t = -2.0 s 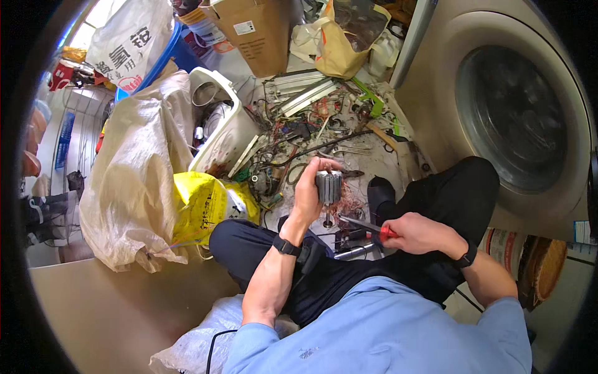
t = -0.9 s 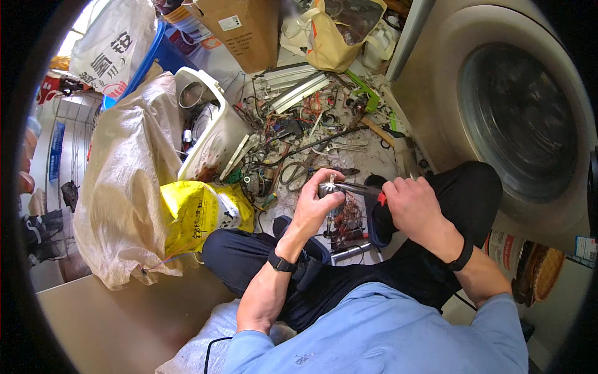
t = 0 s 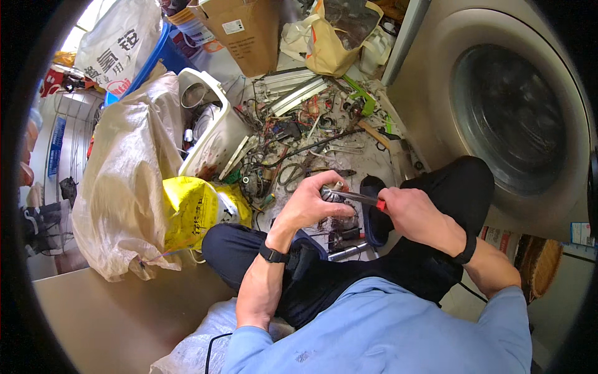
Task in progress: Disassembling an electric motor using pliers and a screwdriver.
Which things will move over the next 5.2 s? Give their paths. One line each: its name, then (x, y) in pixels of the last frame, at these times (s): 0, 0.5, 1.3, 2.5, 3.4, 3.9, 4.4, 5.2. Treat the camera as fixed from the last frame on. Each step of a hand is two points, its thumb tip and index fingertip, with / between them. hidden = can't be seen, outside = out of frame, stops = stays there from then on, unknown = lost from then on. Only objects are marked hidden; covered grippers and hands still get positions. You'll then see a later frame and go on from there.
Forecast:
slotted metal motor rotor: (332, 194) (330, 201) (334, 194) (329, 194) (326, 186) (274, 166) (285, 169) (310, 182)
red-handled long-nose pliers: (373, 201) (367, 219) (368, 216) (354, 210) (345, 199) (341, 248) (375, 233) (353, 175)
left hand: (350, 211)/(345, 191) (347, 219)/(344, 201) (351, 210)/(346, 195) (315, 176)/(337, 183) (311, 155)/(328, 166) (271, 142)/(282, 152) (261, 144)/(282, 151) (283, 149)/(317, 161)
right hand: (382, 207)/(387, 202) (364, 235)/(370, 229) (365, 236)/(373, 237) (346, 230)/(354, 230) (335, 215)/(347, 222) (334, 254)/(344, 261) (375, 250)/(381, 247) (366, 177)/(363, 158)

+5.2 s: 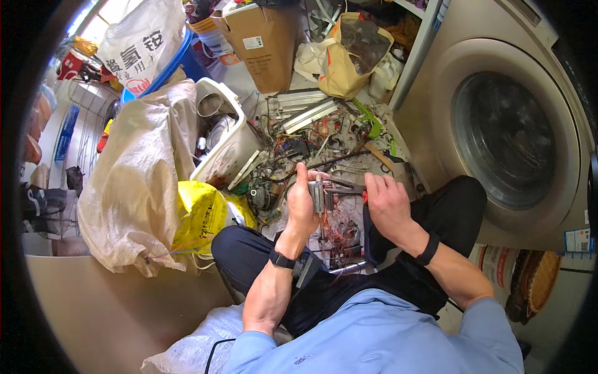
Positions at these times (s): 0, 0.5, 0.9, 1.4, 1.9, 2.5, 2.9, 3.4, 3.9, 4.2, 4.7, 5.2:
slotted metal motor rotor: (319, 196) (325, 201) (331, 198) (329, 199) (323, 200) (340, 200) (335, 202) (333, 205) (292, 187) (309, 184) (327, 194) (335, 195)
red-handled long-nose pliers: (359, 192) (358, 200) (364, 197) (357, 211) (346, 208) (356, 217) (355, 216) (353, 218) (355, 256) (370, 239) (362, 225) (359, 224)
left hand: (296, 164)/(325, 177) (308, 164)/(332, 187) (320, 163)/(334, 185) (321, 167)/(327, 184) (327, 172)/(332, 184) (340, 177)/(336, 187) (332, 172)/(343, 189) (328, 171)/(344, 190) (284, 168)/(291, 176) (295, 159)/(309, 168) (322, 163)/(334, 177) (340, 169)/(343, 183)
right hand: (371, 194)/(369, 176) (367, 206)/(369, 200) (373, 203)/(380, 200) (352, 225)/(362, 222) (346, 220)/(353, 218) (345, 228)/(353, 236) (346, 229)/(353, 232) (345, 233)/(353, 237) (350, 272)/(356, 269) (364, 251)/(370, 252) (363, 241)/(364, 240) (353, 241)/(365, 247)

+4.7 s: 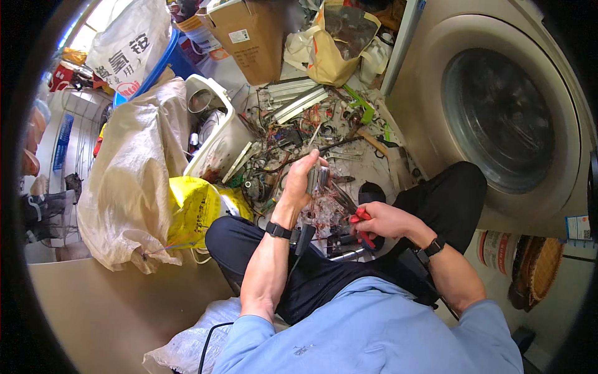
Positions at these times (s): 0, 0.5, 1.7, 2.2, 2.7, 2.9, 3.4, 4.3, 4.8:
slotted metal motor rotor: (318, 180) (326, 181) (328, 183) (298, 167) (307, 177) (305, 181) (303, 183) (302, 185) (309, 173)
red-handled long-nose pliers: (355, 211) (351, 210) (346, 210) (348, 218) (358, 211) (354, 211) (353, 225) (338, 190) (342, 183)
left hand: (311, 150)/(324, 163) (330, 155)/(333, 169) (328, 154)/(335, 169) (281, 140)/(300, 150) (295, 145)/(318, 153) (294, 148)/(319, 166) (282, 147)/(319, 168) (278, 154)/(301, 163) (311, 170)/(308, 157)
right hand: (356, 228)/(357, 226) (346, 228)/(358, 234) (339, 225)/(353, 236) (345, 234)/(353, 242) (365, 224)/(366, 218) (358, 224)/(359, 220) (361, 233)/(361, 227) (323, 209)/(331, 196) (332, 200)/(335, 189)

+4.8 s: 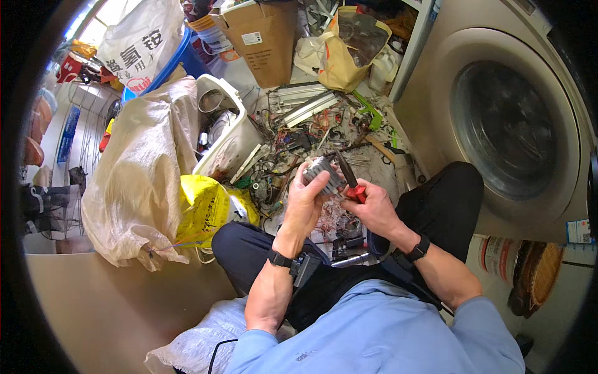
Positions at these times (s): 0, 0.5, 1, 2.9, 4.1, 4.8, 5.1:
slotted metal motor rotor: (322, 176) (318, 190) (320, 194) (307, 197) (313, 200) (323, 204) (328, 204)
red-handled long-nose pliers: (353, 187) (367, 200) (369, 196) (366, 219) (366, 231) (372, 236) (371, 235)
left hand: (325, 173)/(321, 160) (340, 200)/(324, 172) (342, 199)/(323, 177) (295, 197)/(319, 183) (310, 193)/(327, 190) (335, 201)/(333, 195) (345, 201)/(335, 196)
right hand: (343, 203)/(346, 193) (372, 210)/(370, 199) (383, 201)/(380, 191) (368, 236)/(365, 225) (366, 248)/(371, 251) (376, 253)/(381, 256) (371, 252)/(375, 253)

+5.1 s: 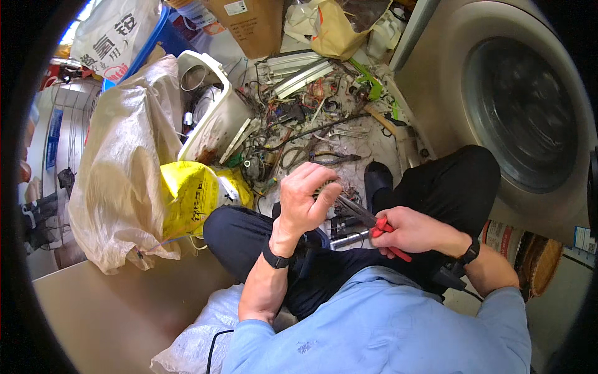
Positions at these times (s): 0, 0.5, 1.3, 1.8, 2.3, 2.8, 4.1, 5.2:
slotted metal motor rotor: (324, 191) (322, 180) (315, 172) (291, 158) (293, 160) (307, 179) (324, 185) (318, 183)
red-handled long-nose pliers: (374, 223) (364, 216) (361, 220) (376, 225) (370, 214) (364, 216) (376, 205) (374, 202)
left hand: (344, 188)/(333, 180) (308, 157)/(324, 166) (292, 149)/(318, 147) (264, 136)/(288, 138) (300, 174)/(293, 142) (329, 201)/(309, 159) (335, 196)/(326, 168) (329, 191)/(322, 166)
right hand: (373, 242)/(378, 242) (359, 234)/(365, 232) (354, 237)/(360, 238) (370, 242)/(376, 241) (373, 226)/(376, 220) (365, 228)/(368, 221) (389, 212)/(392, 209) (387, 209)/(389, 206)

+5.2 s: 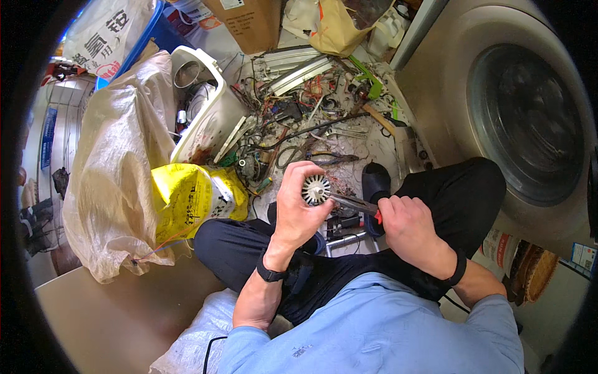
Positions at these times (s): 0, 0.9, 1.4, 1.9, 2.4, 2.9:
slotted metal motor rotor: (316, 190) (317, 187) (316, 186) (325, 195) stops
left hand: (327, 199)/(320, 172) (330, 195)/(319, 171) (325, 193)/(316, 171) (332, 204)/(330, 179) (333, 207)/(334, 184) (341, 214)/(339, 187)

